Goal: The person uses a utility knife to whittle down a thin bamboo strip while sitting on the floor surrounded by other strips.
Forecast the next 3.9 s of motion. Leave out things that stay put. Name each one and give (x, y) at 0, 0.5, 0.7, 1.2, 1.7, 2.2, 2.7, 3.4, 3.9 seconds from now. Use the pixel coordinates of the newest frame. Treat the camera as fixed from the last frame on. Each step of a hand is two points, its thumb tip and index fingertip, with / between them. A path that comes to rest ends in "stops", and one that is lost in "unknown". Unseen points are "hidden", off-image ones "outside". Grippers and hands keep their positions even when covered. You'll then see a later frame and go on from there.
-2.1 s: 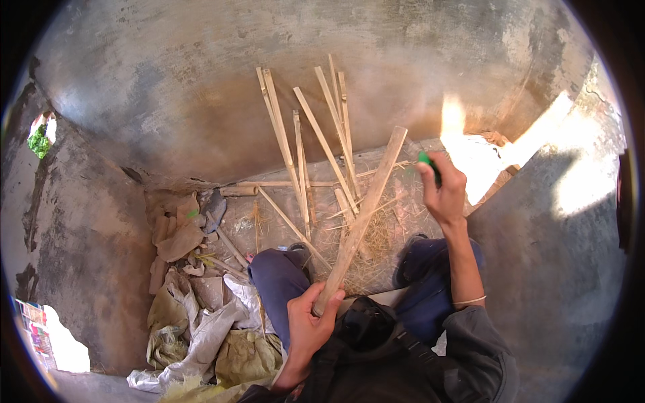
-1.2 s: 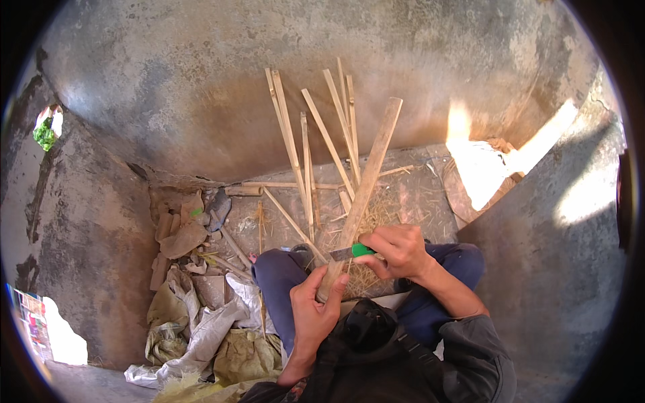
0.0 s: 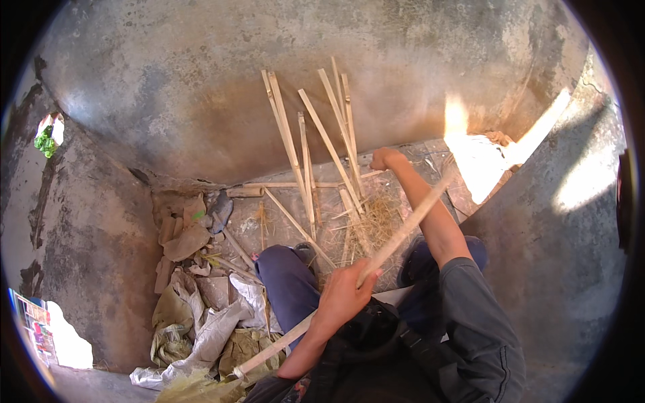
long flat bamboo strip: (378, 260) (345, 210) (347, 210) (364, 214) (353, 202) (356, 203) (353, 212) (356, 217) (356, 218)
green utility knife: (397, 149) (390, 150) (408, 159) (411, 184) (361, 231) (363, 227) (371, 208) (364, 229) (381, 207)
left hand: (377, 273)/(369, 263) (319, 256)/(342, 257) (319, 254)/(347, 258) (335, 257)/(360, 266) (333, 258)/(348, 256) (338, 259)/(346, 253) (333, 264)/(343, 261) (342, 265)/(339, 250) (344, 269)/(337, 255)
right hand: (370, 168)/(377, 165) (374, 131)/(368, 142) (402, 135)/(377, 146) (383, 185)/(377, 182) (355, 241)/(363, 224) (355, 237)/(367, 220) (370, 209)/(381, 196) (355, 240)/(365, 223) (375, 210)/(385, 198)

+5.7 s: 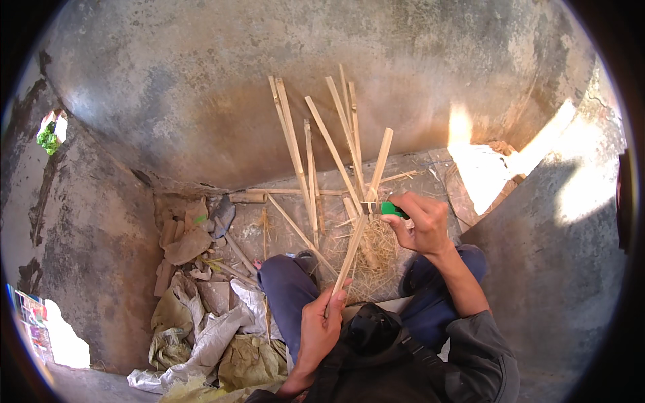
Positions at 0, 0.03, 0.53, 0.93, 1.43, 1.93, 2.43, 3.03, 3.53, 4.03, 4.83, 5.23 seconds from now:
long flat bamboo strip: (357, 236) (357, 236) (351, 238) (359, 229) (359, 227) (363, 249) (357, 229) (362, 255) (359, 235) (360, 233) (357, 232) (364, 229)
green utility knife: (390, 209) (391, 206) (378, 230) (370, 242) (373, 241) (441, 173) (369, 250) (455, 159) (366, 258) (374, 244) (365, 256) (367, 255)
left hand: (340, 293)/(347, 281) (340, 296)/(347, 284) (337, 290)/(342, 278) (345, 281)/(344, 266) (347, 277)/(340, 267) (346, 299)/(342, 289) (346, 280)/(337, 268) (348, 299)/(341, 290) (344, 283)/(352, 274) (345, 285)/(351, 274) (336, 282)/(352, 278) (346, 281)/(354, 276)
right hand: (382, 214)/(391, 203) (394, 199)/(402, 189) (373, 236)/(379, 222) (361, 256)/(368, 240) (363, 253)/(374, 237) (426, 175)/(431, 172) (361, 260)/(371, 245) (435, 166)/(439, 165) (359, 266)/(368, 251) (366, 253)/(378, 239) (359, 263)/(368, 249) (359, 263)/(369, 248)

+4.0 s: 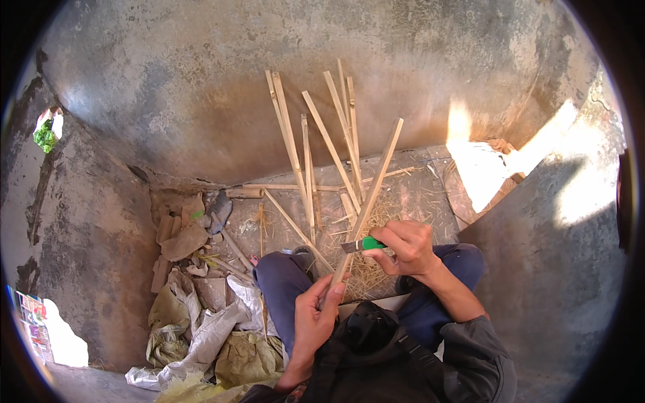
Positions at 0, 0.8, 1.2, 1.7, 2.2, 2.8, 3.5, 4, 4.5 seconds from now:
green utility knife: (371, 243) (361, 255) (364, 254) (366, 248) (364, 245) (383, 225) (378, 233) (366, 251) (363, 256)
left hand: (341, 284)/(347, 273) (332, 281)/(348, 277) (342, 280)/(350, 275) (339, 284)/(350, 280) (335, 285)/(346, 284) (329, 288)/(341, 290) (338, 289)/(345, 287) (340, 286)/(343, 280) (342, 282)/(338, 275)
right hand: (362, 252)/(374, 238) (356, 262)/(364, 248) (355, 262)/(366, 247) (358, 256)/(372, 241) (356, 253)/(369, 237) (379, 229)/(384, 217) (377, 230)/(388, 219) (361, 259)/(369, 244) (357, 265)/(366, 250)

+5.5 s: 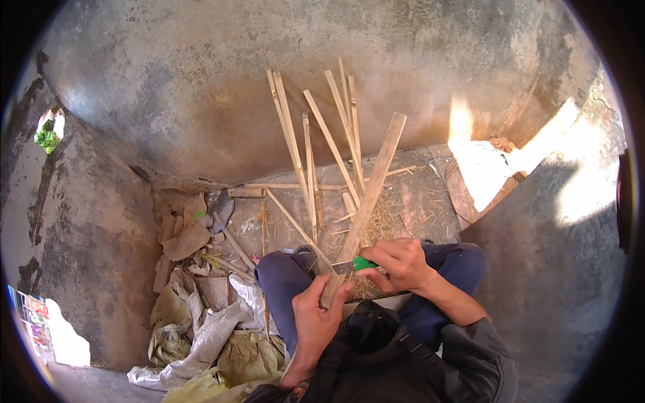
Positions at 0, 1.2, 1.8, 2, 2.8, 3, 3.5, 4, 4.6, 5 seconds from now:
long flat bamboo strip: (356, 232) (358, 237) (368, 248) (377, 253) (337, 240) (345, 232) (364, 214) (368, 210) (368, 211) (368, 228)
green utility knife: (363, 264) (365, 266) (411, 209) (414, 216) (462, 182) (421, 198) (366, 250) (368, 252) (374, 241) (406, 201)
left hand: (346, 284)/(339, 276) (348, 286)/(346, 279) (347, 283)/(367, 290) (356, 277)/(376, 286) (331, 291)/(338, 295) (333, 286)/(339, 290) (350, 273)/(351, 270) (349, 271)/(352, 266) (345, 277)/(349, 275) (343, 289)/(348, 287)
right hand: (357, 273)/(364, 257) (359, 273)/(367, 258) (404, 211)/(394, 203) (392, 216)/(382, 218) (443, 179)/(436, 173) (414, 206)/(420, 181) (363, 260)/(366, 243) (361, 262)/(367, 248) (372, 243)/(382, 230) (394, 209)/(401, 199)

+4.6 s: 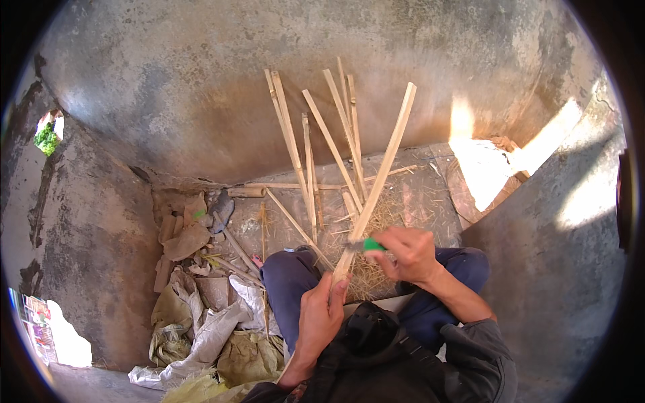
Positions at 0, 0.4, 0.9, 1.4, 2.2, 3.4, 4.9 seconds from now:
long flat bamboo strip: (366, 214) (366, 231) (364, 237) (376, 270) (369, 246) (358, 214) (366, 216)
green utility knife: (372, 245) (405, 204) (415, 185) (485, 143) (439, 165) (381, 241) (362, 270)
left hand: (343, 281)/(347, 279) (341, 292)/(346, 291) (337, 302)/(343, 302) (338, 319)/(343, 317) (335, 304)/(335, 308) (337, 284)/(335, 273) (348, 286)/(335, 274)
right hand: (370, 247)/(380, 233) (392, 212)/(400, 201) (412, 183)/(418, 175) (475, 138)/(474, 141) (432, 167)/(435, 162) (373, 250)/(381, 235) (356, 280)/(363, 263)

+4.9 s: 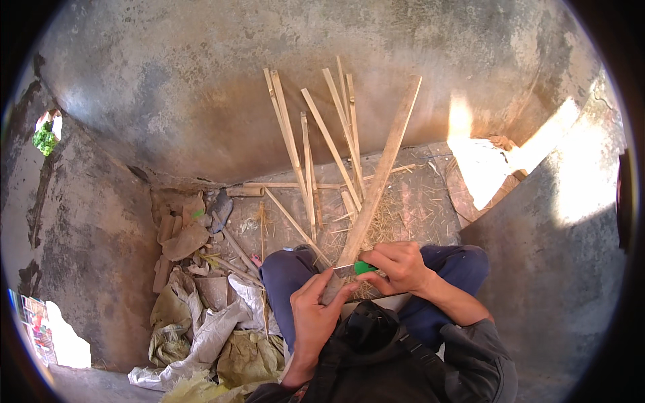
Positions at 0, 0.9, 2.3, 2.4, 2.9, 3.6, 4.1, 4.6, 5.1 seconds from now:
green utility knife: (363, 267) (397, 233) (358, 272) (357, 273) (393, 217) (357, 266) (361, 262) (388, 237) (358, 265)
left hand: (349, 284)/(335, 272) (347, 287)/(338, 271) (349, 287)/(346, 287) (349, 287)/(345, 288) (343, 291)/(343, 289) (345, 286)/(342, 281) (345, 287)/(343, 284) (341, 292)/(344, 295) (344, 286)/(340, 284)
right hand: (357, 277)/(364, 261) (386, 238)/(393, 226) (354, 282)/(361, 266) (353, 283)/(360, 267) (388, 225)/(396, 215) (352, 276)/(359, 261) (354, 270)/(365, 254) (376, 245)/(384, 232) (352, 274)/(360, 258)

